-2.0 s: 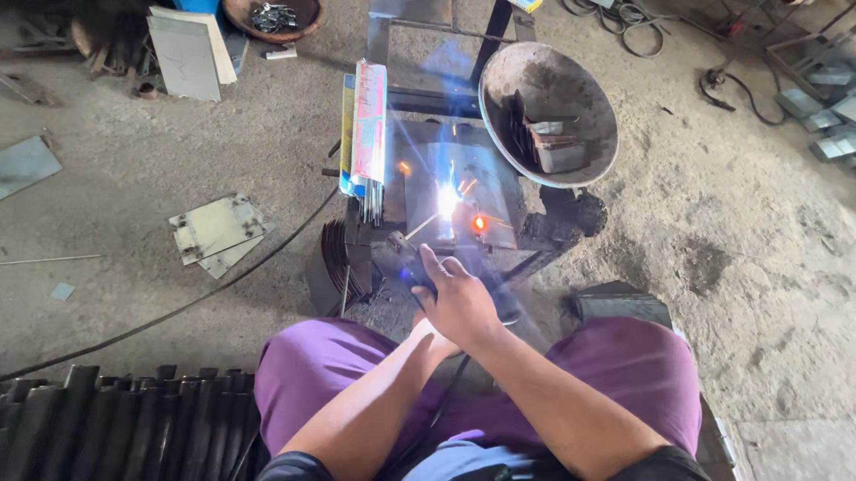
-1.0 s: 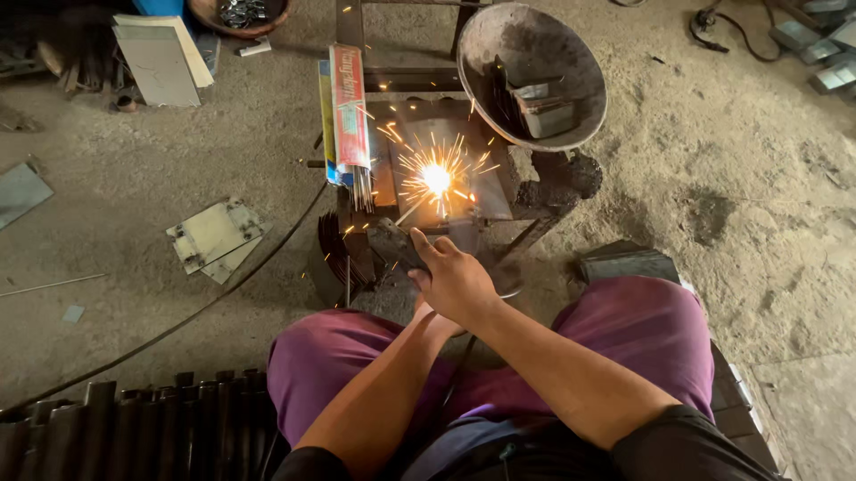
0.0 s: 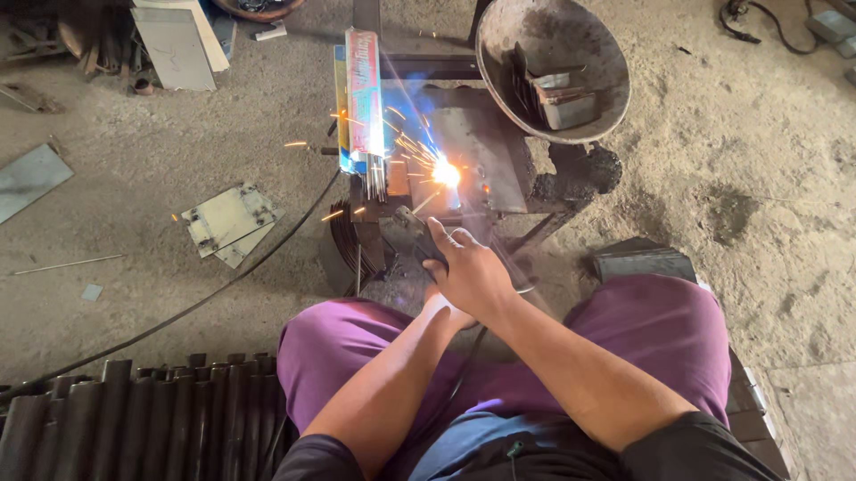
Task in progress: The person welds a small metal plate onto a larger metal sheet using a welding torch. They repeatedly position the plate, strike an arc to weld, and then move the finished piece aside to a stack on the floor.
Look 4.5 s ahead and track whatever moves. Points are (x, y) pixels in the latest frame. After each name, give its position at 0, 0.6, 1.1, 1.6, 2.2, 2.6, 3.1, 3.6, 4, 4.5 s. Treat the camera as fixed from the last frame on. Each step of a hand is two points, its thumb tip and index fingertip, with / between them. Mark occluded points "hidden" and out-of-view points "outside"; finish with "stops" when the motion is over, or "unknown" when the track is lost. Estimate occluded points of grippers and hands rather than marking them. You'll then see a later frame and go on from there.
black welding electrode holder with rod: (425, 238) (426, 239) (426, 249) (429, 248) (428, 246) (427, 244) (428, 245) (429, 248) (437, 246) (622, 173)
left hand: (488, 296)/(484, 270) (484, 297)/(484, 275) (486, 284)/(477, 263) (480, 294)/(475, 270) (481, 280)/(478, 259) (480, 290)/(479, 271) (479, 276)/(472, 255) (479, 290)/(476, 267) (478, 292)/(474, 264) (461, 240)/(468, 249)
right hand: (429, 266)/(435, 217) (430, 268)/(435, 218) (436, 277)/(438, 229) (433, 274)/(439, 226) (432, 273)/(436, 223) (432, 273)/(436, 221) (432, 269)/(438, 221) (432, 273)/(436, 223) (435, 264)/(445, 220) (634, 155)/(624, 148)

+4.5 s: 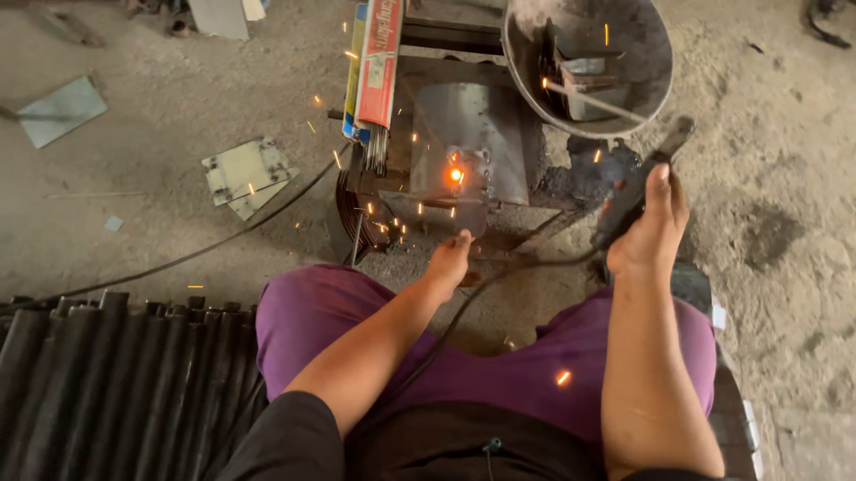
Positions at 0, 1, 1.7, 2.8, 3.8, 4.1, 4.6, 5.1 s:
black welding electrode holder with rod: (639, 187) (585, 179) (585, 172) (584, 177) (580, 174) (578, 174) (577, 176) (614, 186)
curved metal sheet with welded tab: (469, 144) (487, 160) (487, 159) (489, 164) (487, 164) (487, 163) (486, 163) (507, 172)
left hand: (467, 232)/(475, 242) (398, 174)/(406, 205) (390, 197)/(385, 198) (396, 192)/(395, 197) (394, 191)/(395, 191) (395, 188)/(397, 190) (396, 188)/(394, 190) (466, 279)/(445, 279)
right hand: (655, 169)/(647, 159) (560, 200)/(597, 169) (556, 194)/(579, 166) (563, 197)/(583, 161) (559, 196)/(575, 161) (556, 197)/(576, 161) (554, 195)/(573, 162) (612, 177)/(613, 171)

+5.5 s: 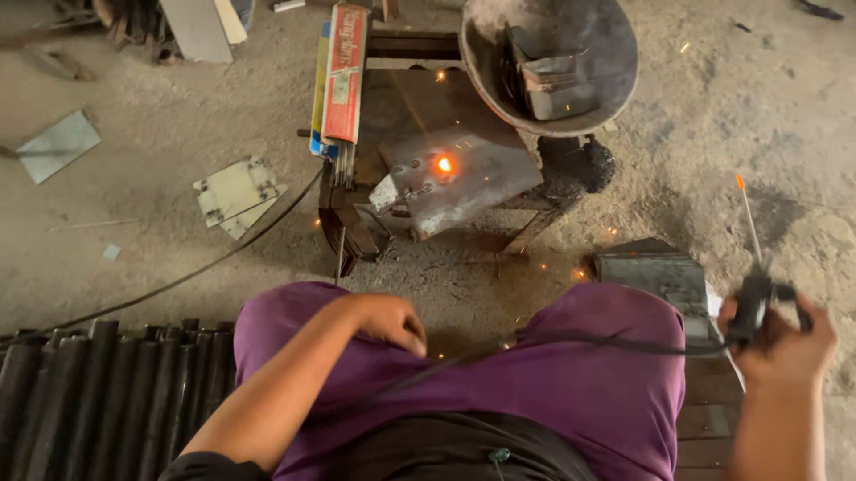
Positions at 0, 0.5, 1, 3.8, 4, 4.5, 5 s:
black welding electrode holder with rod: (753, 305) (689, 415) hidden hidden hidden hidden hidden
curved metal sheet with welded tab: (459, 176) (466, 181) (483, 181) (636, 283) (657, 291) stops
left hand: (419, 355)/(423, 348) (382, 197)/(391, 213) (421, 165)/(439, 176) unknown
right hand: (803, 301)/(751, 289) (701, 372)/(688, 388) (686, 262)/(677, 260) (664, 282)/(658, 282) (699, 262)/(693, 265) (654, 260)/(653, 255) (634, 251)/(634, 244)

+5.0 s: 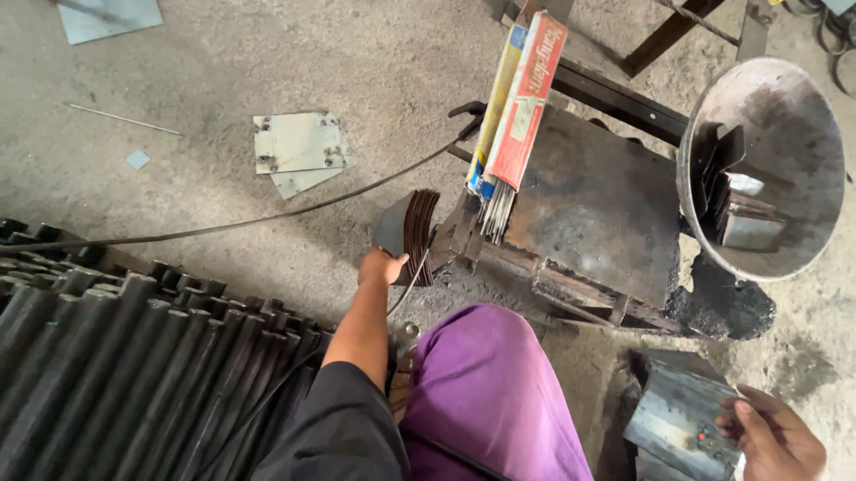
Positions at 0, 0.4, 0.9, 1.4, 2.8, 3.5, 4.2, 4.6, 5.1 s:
curved blue-grey metal sheet: (392, 227) (381, 226) (361, 156) (640, 240) (620, 244) stops
small narrow metal plate: hidden hidden hidden hidden (766, 195) (626, 305) (639, 315) (600, 303) (594, 292)
left hand: (406, 257)/(382, 255) (372, 256)/(369, 250) (333, 212)/(324, 219) (570, 259)/(603, 260) (620, 293)/(620, 265) (646, 313)/(643, 291) (609, 347)/(609, 332) (587, 322)/(589, 309) (582, 314)/(575, 294)
right hand: (745, 408)/(743, 398) (733, 418)/(729, 404) (773, 430)/(764, 410) (818, 449)/(812, 429) (784, 219)/(791, 207) (851, 287)/(836, 287) (723, 441)/(744, 401) outside outside

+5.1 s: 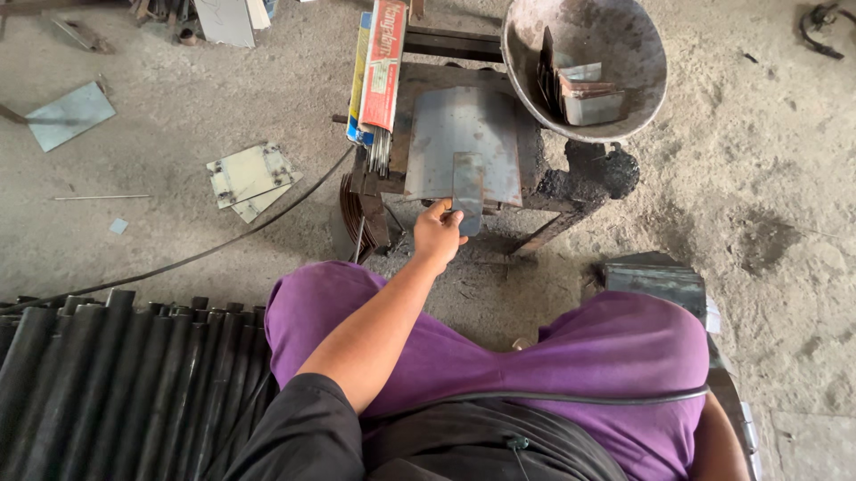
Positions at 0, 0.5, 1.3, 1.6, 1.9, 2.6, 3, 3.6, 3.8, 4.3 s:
black welding electrode holder with rod: hidden (816, 292) (596, 198) (565, 210) (562, 210) (561, 212) (563, 212) (548, 216) (538, 220) (539, 219)
right hand: (684, 395)/(665, 396) (839, 308)/(831, 297) (568, 216)/(596, 201) (533, 226)/(574, 195) (533, 228)/(571, 196) (529, 229)/(567, 196) (529, 229)/(568, 195) (518, 235)/(560, 199) (513, 243)/(548, 202) (514, 243)/(547, 202)

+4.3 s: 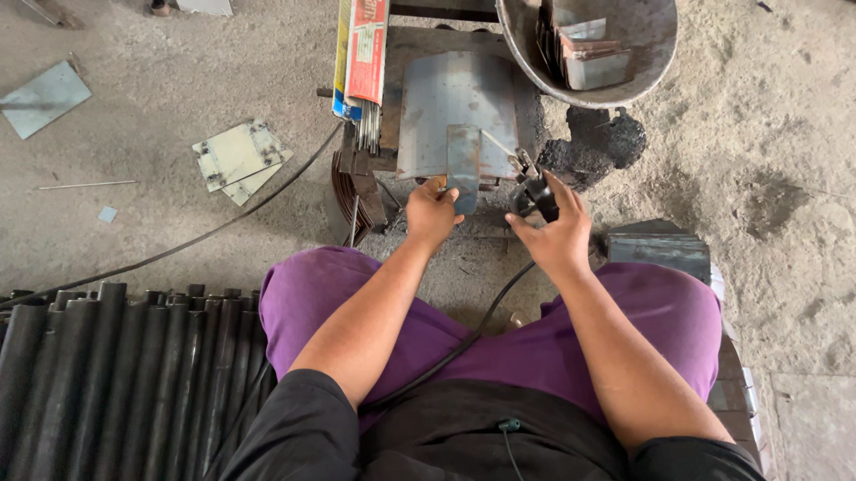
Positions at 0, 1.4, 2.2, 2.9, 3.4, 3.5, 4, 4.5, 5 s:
black welding electrode holder with rod: (538, 192) (549, 171) (542, 181) (549, 179) (551, 180) (550, 181) (583, 174) (464, 242) (431, 256)
left hand: (455, 190)/(454, 178) (456, 191)/(452, 176) (457, 191)/(453, 178) (461, 192)/(457, 180) (459, 193)/(453, 178) (460, 192)/(456, 178) (455, 192)/(449, 179) (464, 208)/(464, 218) (473, 215)/(473, 226)
right hand: (512, 219)/(546, 173) (531, 196)/(550, 162) (517, 202)/(538, 171) (529, 204)/(552, 172) (529, 202)/(546, 176) (527, 204)/(545, 173) (568, 173)/(576, 166) (473, 260)/(478, 219) (437, 276)/(431, 242)

